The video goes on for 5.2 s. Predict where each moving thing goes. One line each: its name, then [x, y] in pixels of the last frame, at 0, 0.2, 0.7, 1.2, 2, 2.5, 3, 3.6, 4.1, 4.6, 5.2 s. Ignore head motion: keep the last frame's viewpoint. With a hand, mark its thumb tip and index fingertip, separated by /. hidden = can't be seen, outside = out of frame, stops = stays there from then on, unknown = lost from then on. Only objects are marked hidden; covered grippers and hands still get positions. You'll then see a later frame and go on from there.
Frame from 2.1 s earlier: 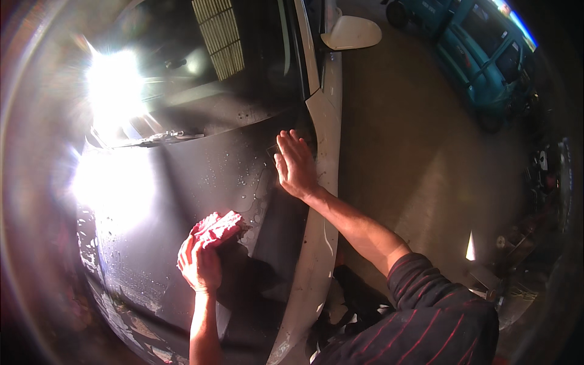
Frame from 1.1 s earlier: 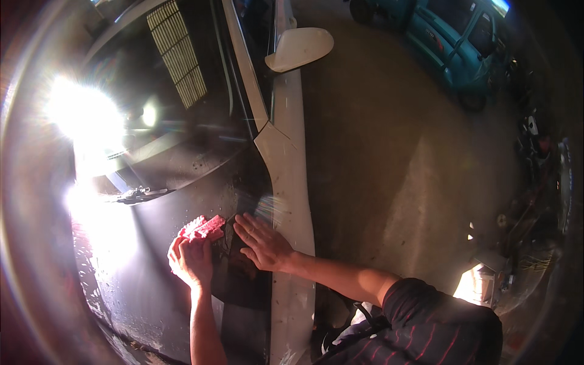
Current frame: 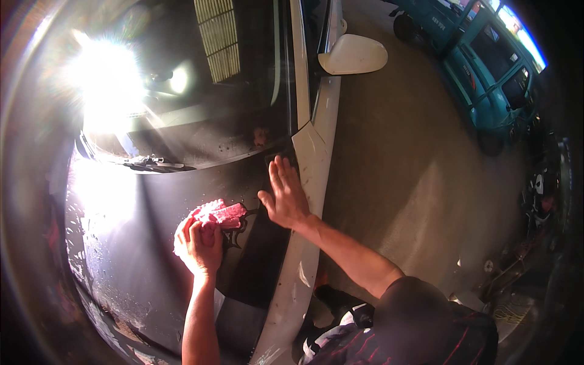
small sanding block: [278, 163] [259, 215] [276, 163] [278, 159] [276, 149] [276, 224] [281, 204] [278, 153] [278, 198] [281, 205] [269, 230]
right hand: [255, 206]/[266, 173] [257, 242]/[256, 210] [263, 191]/[274, 162] [267, 180]/[279, 149] [265, 169]/[278, 138] [262, 249]/[276, 218] [270, 222]/[284, 193] [265, 172]/[278, 144] [263, 221]/[278, 189] [266, 227]/[278, 198] [258, 252]/[270, 221]

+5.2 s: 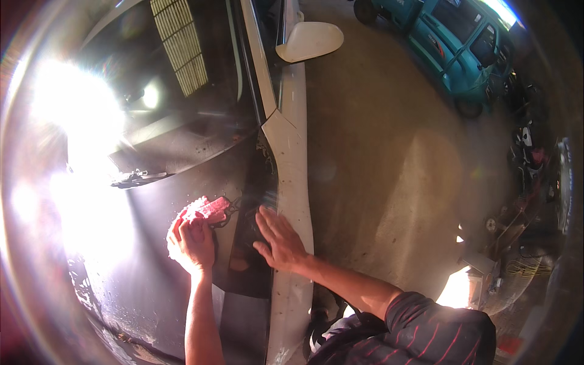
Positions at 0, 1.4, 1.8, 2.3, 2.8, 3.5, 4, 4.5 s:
pink cloth: [198, 216] [196, 214] [196, 215] [197, 214] [198, 217] [196, 214] [196, 230] [193, 228]
small sanding block: [262, 218] [250, 189] [254, 195] [247, 175] [251, 146] [268, 142] [253, 160] [262, 154]
left hand: [202, 224]/[189, 222] [197, 223]/[190, 220] [199, 224]/[185, 220] [203, 223]/[190, 219] [205, 221]/[194, 219] [205, 215]/[194, 214] [204, 237]/[189, 236] [198, 231]/[185, 229]
right hand: [255, 242]/[261, 209] [246, 215]/[243, 188] [252, 224]/[247, 196] [240, 200]/[239, 174] [245, 163]/[244, 143] [266, 159]/[263, 140] [264, 179]/[249, 160] [275, 174]/[258, 155]

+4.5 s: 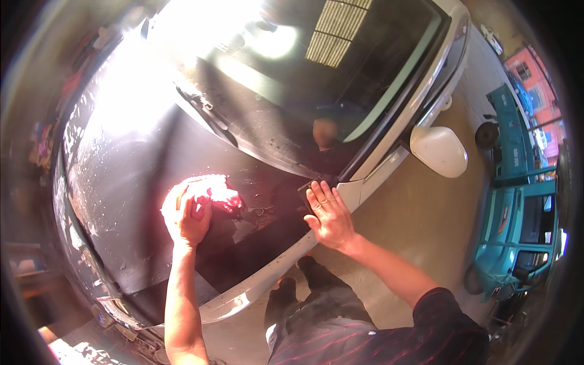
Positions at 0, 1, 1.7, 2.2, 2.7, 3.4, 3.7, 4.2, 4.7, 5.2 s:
pink cloth: [203, 196] [184, 197] stops
small sanding block: [312, 193] [282, 197] [238, 215] [130, 270] [230, 225] [156, 259] [120, 273] [243, 209] [242, 165] [295, 190]
left hand: [205, 200]/[195, 190] [246, 215]/[211, 196] [273, 225]/[245, 207] [149, 275]/[140, 265] [272, 223]/[244, 208] [181, 251]/[176, 249] [132, 273]/[123, 264] [282, 211]/[258, 196] [271, 174]/[250, 155] [321, 197]/[303, 176]
right hand: [305, 218]/[308, 191] [287, 232]/[275, 203] [254, 251]/[236, 219] [137, 272]/[127, 277] [267, 217]/[239, 210] [170, 271]/[156, 263] [133, 268]/[124, 269] [252, 225]/[232, 211] [255, 189]/[239, 165] [296, 203]/[284, 180]

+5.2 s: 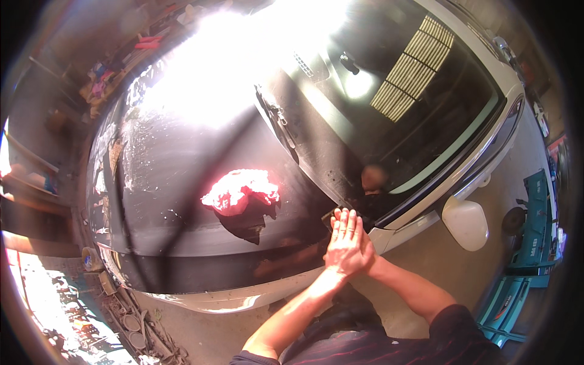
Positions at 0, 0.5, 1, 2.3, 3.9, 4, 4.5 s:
pink cloth: [238, 191] [238, 191] [238, 191] [240, 190] [198, 182] [201, 182] [205, 182]
small sanding block: [337, 221] [333, 220] [324, 206] [301, 206] [276, 217] [273, 197] [262, 214]
left hand: [357, 235]/[348, 211] [360, 236]/[351, 213] [347, 226]/[344, 202] [246, 193]/[226, 179] [209, 183]/[207, 171] [217, 181]/[214, 169] [221, 183]/[216, 169]
right hand: [333, 232]/[331, 209] [327, 234]/[326, 215] [318, 226]/[318, 202] [281, 239]/[299, 203] [270, 218]/[265, 199] [275, 220]/[267, 199] [266, 232]/[257, 212]

